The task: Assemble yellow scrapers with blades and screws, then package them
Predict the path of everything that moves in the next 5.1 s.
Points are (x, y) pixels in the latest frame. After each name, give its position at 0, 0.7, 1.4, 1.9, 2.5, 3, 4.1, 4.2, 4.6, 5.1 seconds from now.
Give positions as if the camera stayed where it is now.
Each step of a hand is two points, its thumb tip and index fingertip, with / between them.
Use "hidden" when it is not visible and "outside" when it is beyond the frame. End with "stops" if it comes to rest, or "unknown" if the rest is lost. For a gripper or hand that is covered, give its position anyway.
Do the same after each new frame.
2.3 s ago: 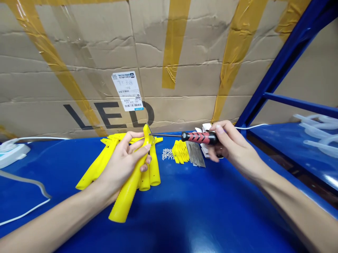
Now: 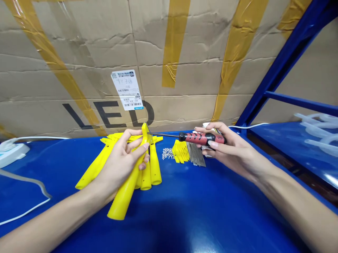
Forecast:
red and black screwdriver: (192, 138) (192, 137) (194, 138) (195, 138) (205, 133) (214, 164) (203, 181) stops
yellow scraper with blade: (132, 174) (131, 175) (132, 178) (127, 181) (124, 171) (132, 168) (146, 171) (150, 172) (172, 169) (167, 171)
left hand: (155, 144)/(146, 137) (155, 143)/(145, 136) (157, 146)/(147, 139) (154, 142)/(144, 136) (154, 137)/(148, 126) (167, 140)/(160, 130) (177, 147)/(178, 143) (182, 146)/(182, 141) (205, 148)/(205, 139) (200, 150)/(200, 141)
right hand: (208, 136)/(207, 132) (208, 133)/(207, 135) (210, 131)/(208, 134) (203, 138)/(203, 139) (208, 132)/(203, 132) (198, 148)/(191, 137) (195, 151)/(206, 151) (207, 139)/(211, 138) (214, 142)/(213, 134) (224, 142)/(214, 131)

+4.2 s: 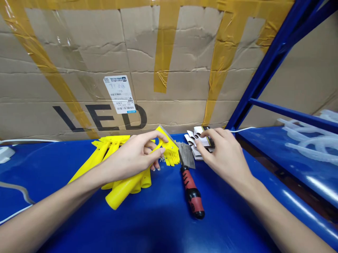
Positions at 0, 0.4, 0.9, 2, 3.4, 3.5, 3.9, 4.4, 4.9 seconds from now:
yellow scraper with blade: (137, 175) (169, 173) (162, 174) (147, 140) (167, 143) (169, 145) (167, 141) (173, 167) (145, 145)
black and white packaging card: (203, 136) (207, 139) (208, 136) (183, 143) (177, 158) (180, 159) (180, 144) (167, 146) (161, 112)
left hand: (169, 150)/(170, 145) (190, 152)/(191, 143) (186, 153)/(187, 145) (149, 128)/(147, 122) (154, 128)/(153, 120) (156, 129)/(153, 125) (153, 128)/(145, 127) (160, 135)/(158, 135) (144, 120)/(155, 129)
right hand: (195, 142)/(199, 141) (202, 145)/(202, 137) (212, 145)/(203, 135) (186, 140)/(190, 150) (177, 148)/(178, 151) (178, 148)/(179, 151) (180, 160)/(179, 147) (170, 153)/(167, 149) (162, 114)/(165, 115)

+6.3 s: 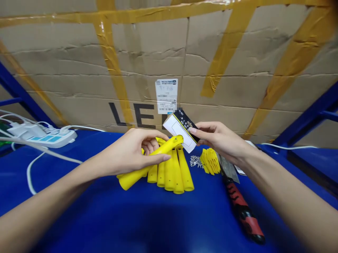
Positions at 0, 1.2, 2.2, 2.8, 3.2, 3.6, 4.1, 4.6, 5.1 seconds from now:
yellow scraper with blade: (156, 155) (85, 156) (108, 157) stops
black and white packaging card: (181, 130) (121, 140) (107, 139) stops
yellow scraper handle: (133, 154) (133, 154) (133, 154) (133, 154) (129, 160) (130, 160) (126, 164) (122, 147) (177, 141)
left hand: (171, 156)/(171, 142) (98, 152)/(107, 149) (155, 140)/(155, 142) (137, 143)/(147, 140) (128, 152)/(135, 148) (132, 151)/(136, 147) (134, 154)/(137, 148) (134, 134)/(131, 125) (191, 142)/(195, 132)
right hand: (187, 130)/(185, 136) (121, 134)/(119, 134) (180, 141)/(175, 141) (180, 148)/(179, 150) (157, 150)/(158, 149) (162, 148)/(162, 147) (163, 148)/(162, 146) (170, 144)/(170, 140) (228, 152)/(223, 153)

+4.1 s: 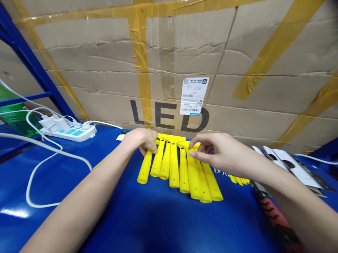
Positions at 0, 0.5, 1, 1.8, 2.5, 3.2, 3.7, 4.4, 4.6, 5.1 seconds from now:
yellow scraper handle: (146, 163) (146, 146) (218, 147) (220, 156) (220, 156) (217, 154) (224, 157) (233, 160) (233, 161) (233, 163)
metal scraper blade: hidden hidden hidden hidden (273, 176) (287, 169) (272, 167) (272, 174) (276, 177) (274, 181)
left hand: (156, 154)/(157, 148) (159, 134)/(154, 125) (229, 148)/(231, 137) (235, 163)/(234, 156) (233, 163)/(233, 155) (228, 160)/(229, 150) (234, 164)/(235, 154) (247, 171)/(252, 160) (247, 171)/(253, 162) (249, 175)/(254, 167)
right hand: (193, 152)/(190, 150) (202, 148)/(199, 143) (266, 162)/(258, 163) (283, 194)/(273, 191) (288, 193)/(284, 183) (276, 180)/(286, 181) (271, 172)/(266, 156) (266, 181)/(261, 169) (272, 175)/(257, 168) (270, 169)/(265, 174)

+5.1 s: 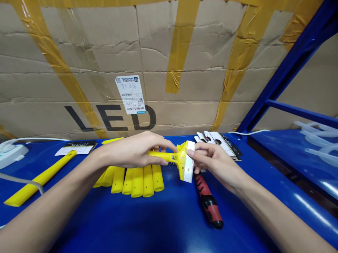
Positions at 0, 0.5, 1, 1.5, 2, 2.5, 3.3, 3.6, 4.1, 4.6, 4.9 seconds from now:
yellow scraper handle: (157, 155) (157, 153) (155, 149) (152, 149) (152, 150) (152, 149) (156, 152) (159, 154) (158, 153) (137, 142) (132, 142)
metal scraper blade: (189, 162) (188, 159) (183, 151) (179, 151) (179, 153) (179, 152) (189, 159) (189, 159) (184, 159) (164, 145) (155, 146)
yellow plastic clamp plate: hidden hidden hidden (189, 150) (196, 144) (198, 150) (183, 157) (183, 157) (179, 157) (158, 144) (151, 146)
left hand: (169, 162)/(178, 154) (169, 160)/(176, 152) (165, 153)/(169, 146) (162, 152)/(167, 146) (162, 153)/(167, 147) (162, 153)/(167, 146) (168, 159)/(175, 151) (175, 161)/(175, 158) (176, 161)/(162, 164) (157, 146)/(144, 152) (149, 147)/(136, 152)
right hand: (184, 153)/(187, 157) (192, 139)/(190, 151) (199, 152)/(196, 152) (194, 152)/(188, 145) (194, 143)/(198, 148) (193, 143)/(199, 149) (179, 157)/(180, 148) (179, 161)/(181, 152) (176, 159)/(185, 158) (174, 145)/(173, 147) (173, 150)/(167, 151)

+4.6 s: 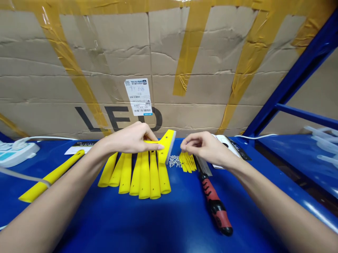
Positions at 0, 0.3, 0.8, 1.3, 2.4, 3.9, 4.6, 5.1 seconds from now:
yellow scraper handle: (145, 144) (139, 143) (138, 145) (138, 146) (138, 148) (140, 148) (140, 146) (136, 145)
metal scraper blade: (171, 148) (162, 148) (161, 150) (164, 153) (162, 155) (165, 153) (165, 150) (162, 144)
yellow plastic clamp plate: (165, 146) (158, 148) (156, 149) (159, 151) (157, 154) (160, 152) (160, 150) (157, 145)
small metal screw: hidden hidden hidden hidden hidden hidden (165, 146) (155, 153)
left hand: (165, 149)/(151, 154) (156, 149)/(143, 153) (156, 150)/(142, 155) (157, 153)/(144, 157) (156, 154)/(141, 158) (159, 153)/(148, 156) (159, 151)/(151, 154) (156, 147)/(148, 153)
right hand: (182, 148)/(180, 149) (179, 153)/(173, 153) (175, 152)/(172, 153) (166, 148)/(167, 155) (176, 153)/(178, 154) (177, 155)/(176, 156) (170, 144)/(176, 150) (164, 158)/(165, 166)

